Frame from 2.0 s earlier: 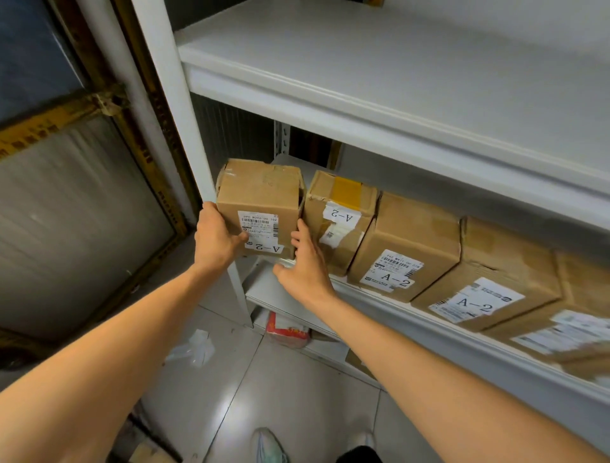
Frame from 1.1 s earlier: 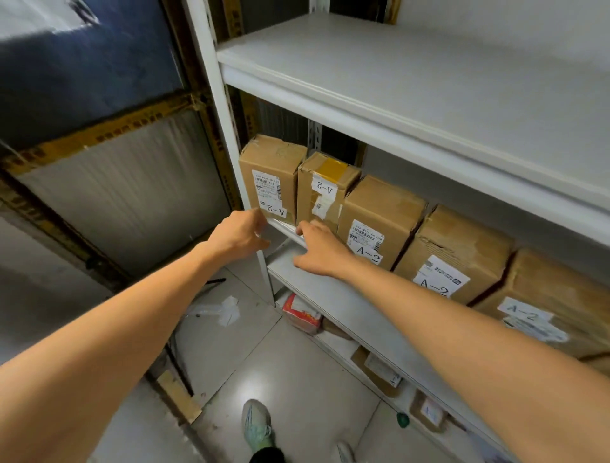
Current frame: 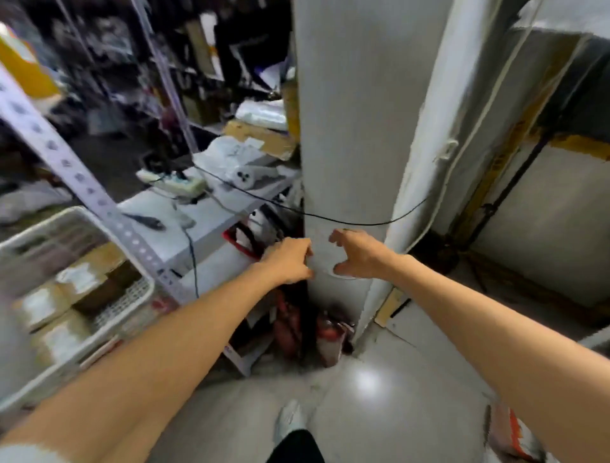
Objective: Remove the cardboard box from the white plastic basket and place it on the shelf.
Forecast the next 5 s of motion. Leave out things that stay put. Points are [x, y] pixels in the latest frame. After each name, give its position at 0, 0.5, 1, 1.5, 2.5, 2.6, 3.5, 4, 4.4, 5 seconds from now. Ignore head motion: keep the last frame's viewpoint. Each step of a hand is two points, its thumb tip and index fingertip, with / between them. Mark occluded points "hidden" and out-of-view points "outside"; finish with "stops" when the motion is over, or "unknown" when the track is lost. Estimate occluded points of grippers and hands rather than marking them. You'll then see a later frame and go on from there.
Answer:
cardboard box with A-1 tag at the bottom: [62, 340] [62, 340] [62, 340] [62, 340] [84, 333] [98, 327] [14, 259] outside [30, 349] [502, 415]
left hand: [314, 275]/[309, 257] [11, 412]/outside outside outside [81, 351]/[59, 348] [96, 341]/[74, 340] [10, 283]/outside outside [12, 381]/outside [385, 383]/[445, 174]
right hand: [336, 267]/[334, 240] [64, 364]/[57, 340] outside [10, 311]/[13, 301] [89, 340]/[105, 321] [101, 332]/[116, 312] [16, 275]/[41, 238] outside [42, 374]/[90, 305] unknown

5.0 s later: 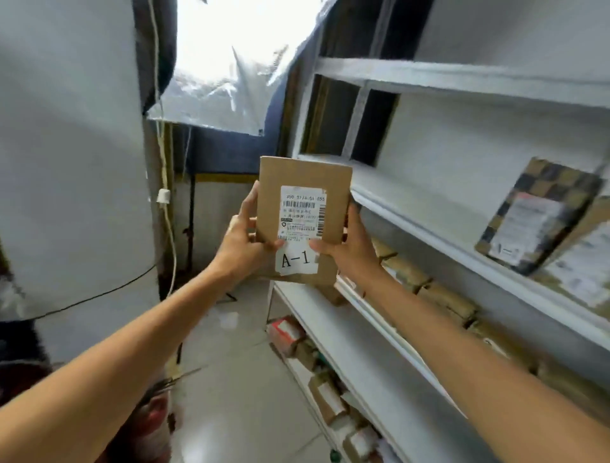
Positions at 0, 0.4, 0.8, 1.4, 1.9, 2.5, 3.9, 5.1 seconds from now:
cardboard box with A-1 tag at the bottom: [302, 221] [378, 191] [436, 171] [447, 188] [459, 191] [467, 192] hidden hidden
left hand: [283, 241]/[259, 182] [357, 203]/[355, 159] [411, 178]/[416, 143] [424, 194]/[431, 171] [436, 203]/[442, 177] [421, 216]/[429, 205] outside unknown
right hand: [308, 242]/[339, 192] [383, 208]/[430, 167] [437, 188]/[483, 159] [446, 200]/[483, 182] [457, 209]/[489, 191] [441, 233]/[451, 227] [33, 444]/[17, 421] unknown

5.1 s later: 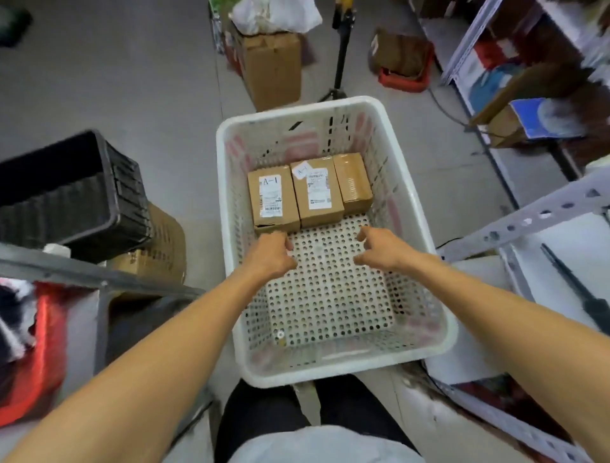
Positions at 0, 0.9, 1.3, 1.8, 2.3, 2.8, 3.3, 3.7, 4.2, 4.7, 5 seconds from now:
cardboard box with A-1 tag at the top: [273, 198] [272, 198] [275, 204] [286, 246] [308, 291] [321, 284] [326, 279] [331, 222] [445, 189] hidden hidden
left hand: [295, 263]/[292, 248] [279, 203]/[270, 179] [276, 189]/[272, 172] [283, 235]/[280, 209] [307, 281]/[289, 247] [328, 288]/[294, 259] [327, 293]/[295, 252] [324, 241]/[300, 164] [399, 251]/outside unknown
right hand: [355, 257]/[357, 235] [293, 240]/[300, 228] [296, 233]/[307, 224] [298, 237]/[308, 232] [312, 271]/[318, 262] [319, 297]/[343, 261] [328, 293]/[344, 251] [321, 248]/[375, 191] [350, 264]/outside unknown

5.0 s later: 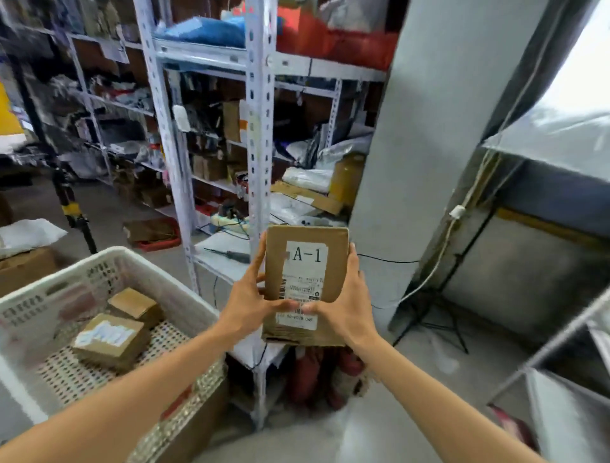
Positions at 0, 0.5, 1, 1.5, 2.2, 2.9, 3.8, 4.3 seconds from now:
cardboard box with A-1 tag at the top: [306, 284] [503, 249] outside outside outside outside outside hidden
left hand: [303, 307]/[266, 234] [493, 258]/[475, 196] outside outside outside outside outside [399, 263]/[397, 257]
right hand: [296, 306]/[351, 240] [485, 267]/[579, 231] outside outside outside outside outside [425, 256]/[420, 245]

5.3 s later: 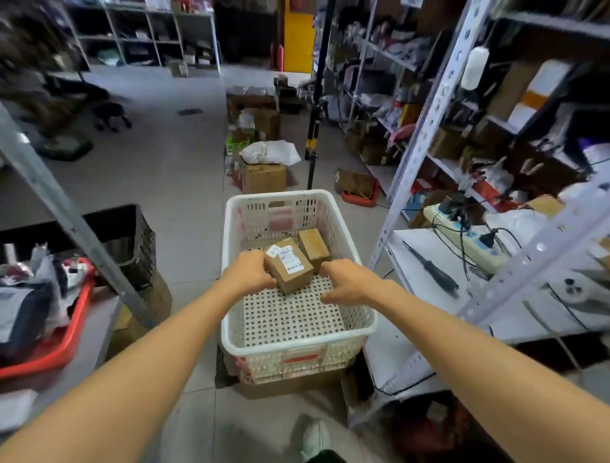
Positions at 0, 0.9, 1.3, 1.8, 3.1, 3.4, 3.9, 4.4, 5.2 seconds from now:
cardboard box with tilted A-1 corner tag: [289, 264] [289, 264] [285, 262] [286, 293] [312, 204] [335, 250] [424, 378] outside hidden
left hand: [276, 284]/[274, 273] [275, 265]/[272, 259] [282, 275]/[269, 268] [284, 298]/[263, 284] [296, 214]/[286, 169] [315, 267]/[306, 202] [407, 421]/[390, 316] outside unknown
right hand: [320, 297]/[323, 279] [299, 251]/[301, 244] [296, 273]/[296, 251] [286, 289]/[301, 275] [302, 216]/[346, 175] [329, 275]/[391, 220] [446, 437]/[523, 366] outside unknown

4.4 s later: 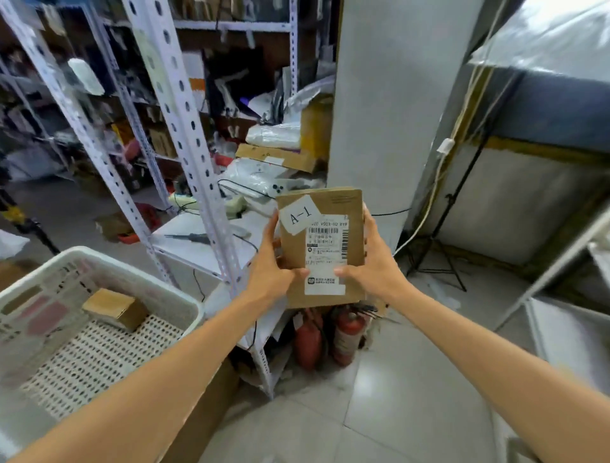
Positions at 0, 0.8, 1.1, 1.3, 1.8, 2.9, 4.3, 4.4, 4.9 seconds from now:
cardboard box with tilted A-1 corner tag: [321, 247] outside outside outside outside outside hidden hidden hidden
left hand: [308, 272]/[279, 213] [603, 180]/outside outside outside outside outside [12, 423]/[4, 408] [13, 399]/[7, 387] [20, 322]/[17, 318]
right hand: [335, 270]/[361, 203] outside outside outside outside outside [100, 364]/[102, 336] [93, 349]/[99, 322] [73, 285]/[72, 275]

